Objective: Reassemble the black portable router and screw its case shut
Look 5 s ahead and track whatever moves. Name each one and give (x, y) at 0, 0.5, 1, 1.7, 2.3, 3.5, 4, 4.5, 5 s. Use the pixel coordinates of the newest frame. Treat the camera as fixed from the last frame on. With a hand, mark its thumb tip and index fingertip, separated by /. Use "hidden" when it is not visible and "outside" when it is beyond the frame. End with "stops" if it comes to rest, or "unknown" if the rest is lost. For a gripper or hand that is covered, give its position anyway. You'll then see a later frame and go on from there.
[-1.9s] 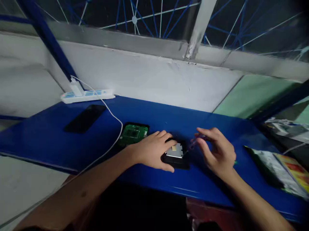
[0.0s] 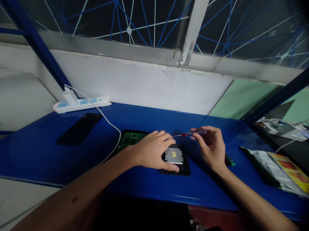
small screwdriver with clear purple and red handle: (189, 133) (188, 137) (183, 143) (183, 143) (183, 142) (176, 140) (169, 140) (171, 141) (172, 139)
left hand: (179, 171)/(176, 146) (163, 138)/(162, 140) (161, 146)/(168, 150) (158, 147)/(166, 155) (159, 146)/(166, 157) (160, 147)/(166, 158) (162, 149)/(168, 148) (166, 184)/(174, 150) (167, 183)/(173, 150)
right hand: (194, 135)/(202, 129) (194, 136)/(200, 130) (189, 138)/(194, 131) (188, 137)/(193, 131) (188, 137)/(194, 130) (182, 141)/(181, 127) (179, 140)/(172, 124) (174, 144)/(175, 130) (173, 144)/(176, 131)

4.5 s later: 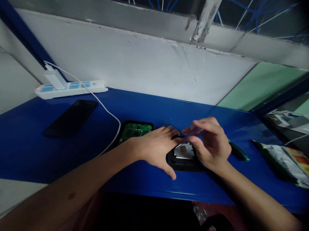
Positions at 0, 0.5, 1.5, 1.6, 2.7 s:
right hand: (189, 139)/(195, 123) (187, 139)/(196, 125) (185, 139)/(195, 122) (185, 140)/(194, 123) (192, 139)/(195, 117)

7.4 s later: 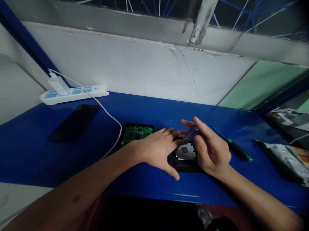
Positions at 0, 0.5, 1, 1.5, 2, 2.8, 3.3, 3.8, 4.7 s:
small screwdriver with clear purple and red handle: (188, 136) (188, 136) (187, 139) (187, 136) (187, 138) (194, 129) (204, 125) stops
black router cover with silver metal plate: (186, 156) (186, 156) (186, 156) (186, 156) (186, 156) (186, 155) (188, 155) (187, 154) (218, 171)
right hand: (195, 140)/(196, 119) (197, 142)/(193, 122) (192, 142)/(191, 124) (189, 141)/(192, 124) (188, 141)/(190, 126) (195, 126)/(206, 106) (198, 118)/(198, 112) (202, 114)/(208, 109) (240, 112)/(230, 112)

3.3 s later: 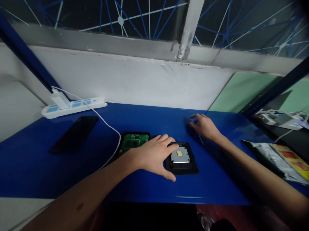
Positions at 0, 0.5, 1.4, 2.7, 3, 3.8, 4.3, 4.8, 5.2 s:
black router cover with silver metal plate: (181, 158) (180, 157) (210, 171) (224, 170) stops
green circuit board: (134, 142) (134, 142) (134, 142) (134, 142) (137, 153) (180, 159) (181, 152) (178, 151) (178, 151)
black router case shell: (134, 143) (134, 143) (134, 143) (134, 143) (137, 155) (181, 160) (182, 153) (179, 152) (180, 152)
left hand: (175, 184)/(179, 149) (176, 183)/(179, 149) (203, 202)/(203, 161) (131, 169)/(138, 131) (130, 179)/(142, 136) (183, 184)/(178, 139) (183, 175)/(179, 136) (180, 176)/(178, 135) (177, 173)/(175, 136)
right hand: (191, 123)/(191, 118) (194, 119)/(199, 114) (224, 116)/(217, 116) (221, 117)/(217, 119) (219, 118)/(216, 119) (217, 119)/(214, 121) (214, 121)/(211, 119) (193, 160)/(187, 138) (195, 175)/(187, 149)

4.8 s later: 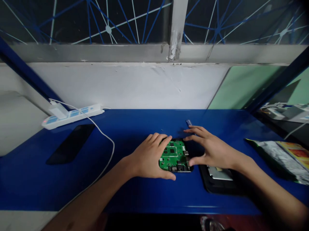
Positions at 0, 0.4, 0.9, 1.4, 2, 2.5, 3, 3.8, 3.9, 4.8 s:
green circuit board: (174, 155) (175, 156) (175, 154) (175, 154) (176, 154) (176, 149) (176, 143) stops
black router case shell: (175, 157) (176, 157) (177, 157) (178, 157) (178, 158) (177, 167) stops
left hand: (176, 183)/(174, 138) (173, 180)/(171, 139) (172, 179)/(171, 136) (172, 179)/(172, 142) (173, 181)/(172, 138) (171, 173)/(175, 132) (169, 158)/(175, 127) (169, 157)/(172, 126) (169, 157)/(173, 126) (171, 161)/(175, 127)
right hand: (189, 166)/(184, 141) (192, 181)/(185, 153) (190, 179)/(186, 152) (191, 170)/(186, 153) (194, 161)/(188, 152) (192, 158)/(194, 145) (189, 159)/(186, 130) (184, 161)/(186, 124) stops

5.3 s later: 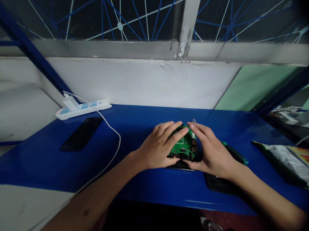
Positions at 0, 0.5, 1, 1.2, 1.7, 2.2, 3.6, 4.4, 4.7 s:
green circuit board: (180, 142) (185, 147) (182, 147) (183, 148) (179, 140) (181, 134) stops
left hand: (179, 156)/(189, 129) (185, 170)/(183, 126) (186, 177)/(177, 122) (190, 179)/(177, 122) (186, 169)/(173, 118) (177, 151)/(170, 112) (176, 150)/(176, 120) (175, 151)/(178, 122) (176, 151)/(177, 122)
right hand: (185, 160)/(190, 126) (186, 172)/(194, 123) (185, 171)/(191, 123) (184, 169)/(191, 123) (186, 161)/(196, 119) (190, 153)/(202, 113) (190, 153)/(204, 114) stops

